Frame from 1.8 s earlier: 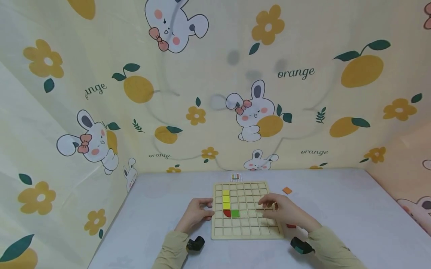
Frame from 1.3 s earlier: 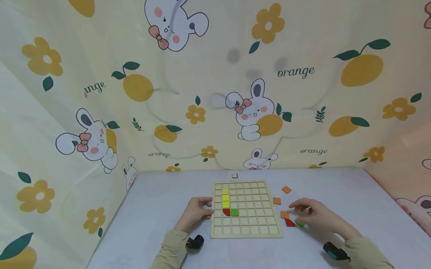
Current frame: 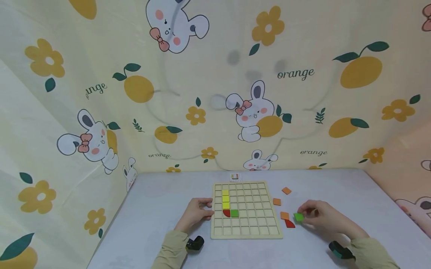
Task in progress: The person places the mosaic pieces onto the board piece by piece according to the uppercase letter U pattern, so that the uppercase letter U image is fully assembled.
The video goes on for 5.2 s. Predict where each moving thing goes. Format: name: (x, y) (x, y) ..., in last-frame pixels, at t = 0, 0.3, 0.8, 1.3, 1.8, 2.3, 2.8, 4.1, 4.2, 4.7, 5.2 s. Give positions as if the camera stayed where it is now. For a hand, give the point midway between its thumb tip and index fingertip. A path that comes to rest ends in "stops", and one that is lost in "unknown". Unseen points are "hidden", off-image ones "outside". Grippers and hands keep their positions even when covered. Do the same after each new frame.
green square tile: (299, 217) (286, 214) (265, 215) (248, 214) (244, 214) stops
right hand: (303, 217) (292, 213) (270, 216) (253, 214) (249, 213) (248, 213) (252, 210) (290, 223) stops

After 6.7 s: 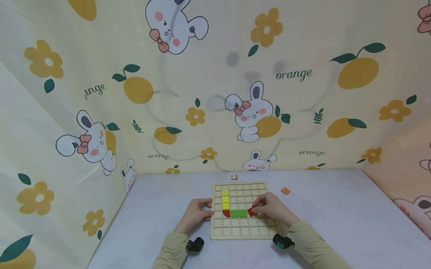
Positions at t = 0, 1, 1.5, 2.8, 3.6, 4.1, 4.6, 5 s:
orange square tile: hidden hidden hidden (284, 215) (267, 201) (253, 205) stops
right hand: (256, 208) (256, 211) (266, 204) (287, 216) (269, 202) (256, 203) stops

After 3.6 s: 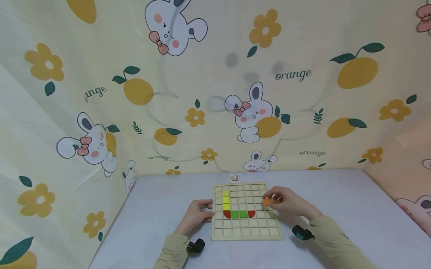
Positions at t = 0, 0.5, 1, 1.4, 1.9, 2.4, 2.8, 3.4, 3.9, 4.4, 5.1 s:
orange square tile: (267, 202) (253, 205) stops
orange square tile: (287, 191) (287, 191) (287, 191) (287, 191) (287, 191) (287, 191) (287, 191) (286, 192) (287, 193) (283, 193) (256, 196)
right hand: (270, 202) (257, 204) (255, 204) (254, 204) (254, 203) (263, 195) (278, 188) (290, 190) (290, 192) (285, 192) (257, 196)

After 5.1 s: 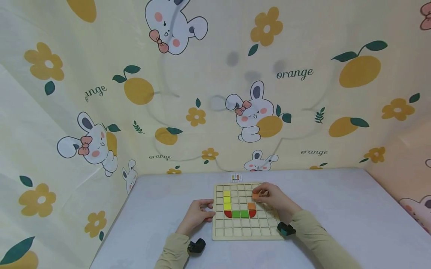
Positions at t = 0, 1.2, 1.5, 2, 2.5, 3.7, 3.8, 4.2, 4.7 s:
orange square tile: (278, 202) (278, 202) (278, 202) (278, 202) (278, 201) (257, 189) (254, 189) (250, 192) (250, 193)
right hand: (258, 195) (254, 197) (256, 193) (275, 194) (283, 201) (261, 188) (258, 189) (254, 190) (253, 191)

